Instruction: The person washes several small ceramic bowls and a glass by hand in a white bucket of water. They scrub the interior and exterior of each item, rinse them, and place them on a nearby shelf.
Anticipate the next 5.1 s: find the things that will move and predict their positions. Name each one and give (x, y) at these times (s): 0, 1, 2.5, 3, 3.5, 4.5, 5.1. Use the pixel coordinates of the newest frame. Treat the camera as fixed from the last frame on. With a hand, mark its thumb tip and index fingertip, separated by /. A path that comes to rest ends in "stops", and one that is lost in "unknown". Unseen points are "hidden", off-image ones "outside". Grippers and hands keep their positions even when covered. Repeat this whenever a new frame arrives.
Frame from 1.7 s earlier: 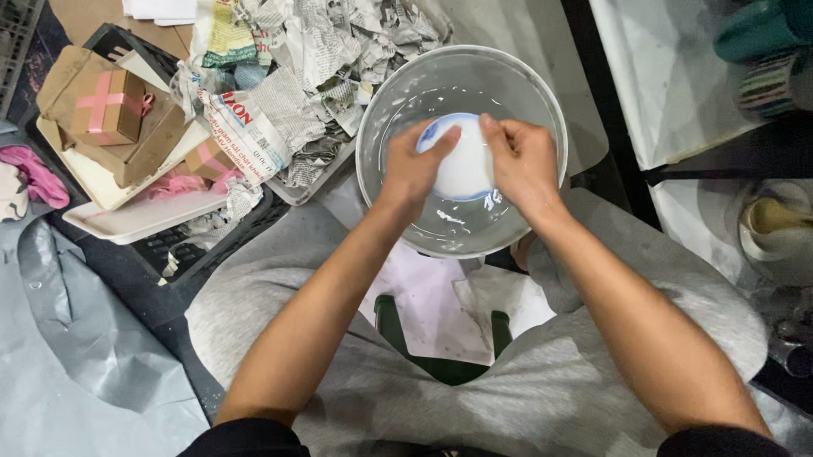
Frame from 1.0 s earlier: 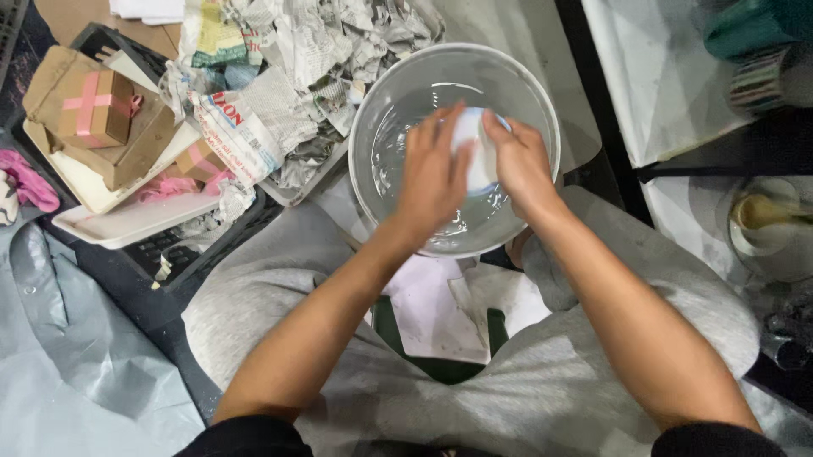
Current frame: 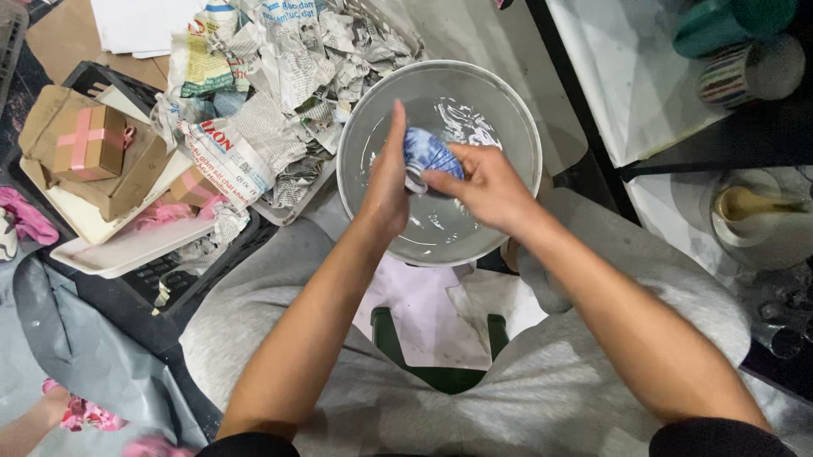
small blue-and-white ceramic bowl: (431, 160) (441, 150) (631, 10) hidden hidden hidden hidden
small white dish with blue floral pattern: hidden hidden (432, 143) (432, 143) (432, 143) (421, 172) (420, 183)
left hand: (390, 112)/(421, 130) (424, 137)/(428, 124) (512, 167)/(510, 148) (504, 180)/(500, 158) (452, 182)/(442, 164) (396, 148)/(391, 162) (404, 156)/(397, 170)
right hand: (425, 175)/(418, 165) (448, 164)/(463, 129) outside outside unknown

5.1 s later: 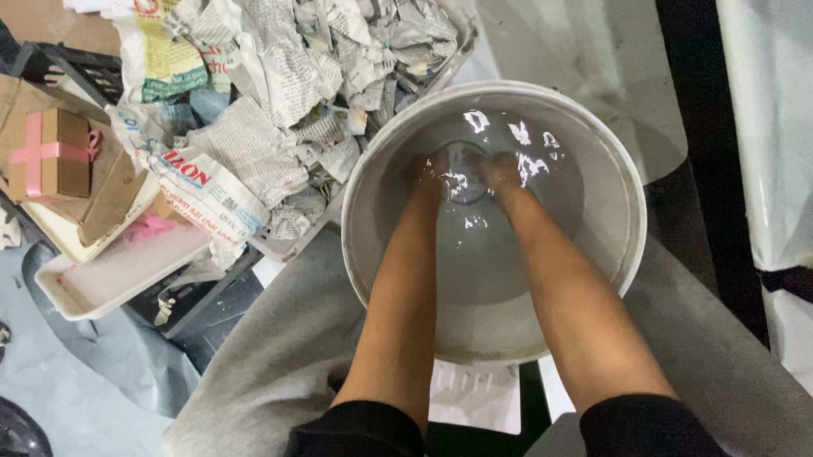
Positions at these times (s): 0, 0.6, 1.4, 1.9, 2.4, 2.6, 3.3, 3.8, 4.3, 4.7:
small white dish with blue floral pattern: (462, 173) (480, 170) (486, 183) (466, 216) (498, 285) (498, 271) (489, 267) (497, 280) (469, 267) (474, 283)
left hand: (445, 135)/(435, 147) (467, 148)/(454, 151) (463, 162)/(461, 153) (448, 165)/(455, 170) (434, 199)/(467, 183) (443, 184)/(478, 181) (437, 201)/(483, 187) (442, 193)/(476, 199) (417, 168)/(449, 156) (472, 210)/(478, 170)
right hand: (473, 152)/(481, 159) (488, 162)/(509, 150) (505, 157)/(519, 134) (454, 247)/(463, 189) (480, 268)/(511, 238) (506, 215)/(515, 209) (458, 269)/(534, 170) (499, 230)/(512, 218) (485, 282)/(459, 230) (459, 314)/(460, 249)

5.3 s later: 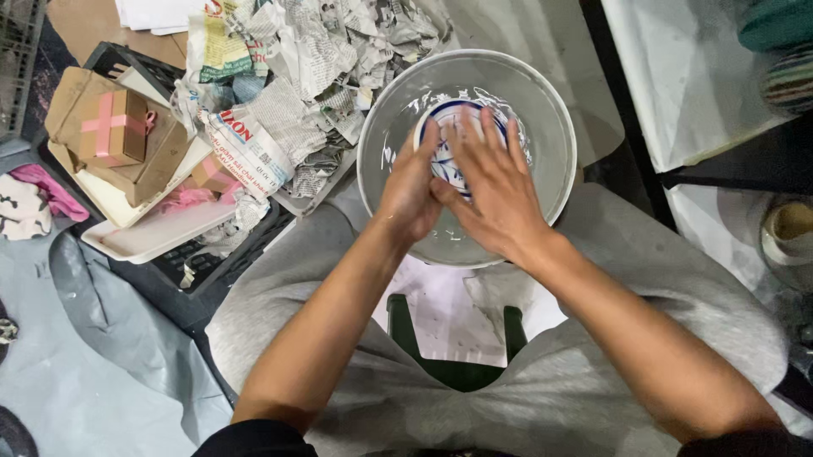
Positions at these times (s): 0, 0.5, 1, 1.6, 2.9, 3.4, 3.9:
small white dish with blue floral pattern: (462, 149) (463, 152) (434, 138) (450, 146) (464, 156) (486, 160) (472, 161)
left hand: (430, 126)/(452, 117) (425, 119)/(454, 115) (398, 108)/(425, 99) (421, 119)/(439, 114) (455, 139)/(451, 130) (471, 167)/(474, 128) (452, 128)/(454, 133)
right hand: (431, 188)/(449, 123) (438, 196)/(474, 119) (451, 207)/(464, 156) (444, 195)/(471, 127) (489, 161)/(487, 138) (505, 123)/(502, 140) (474, 158)/(486, 138)

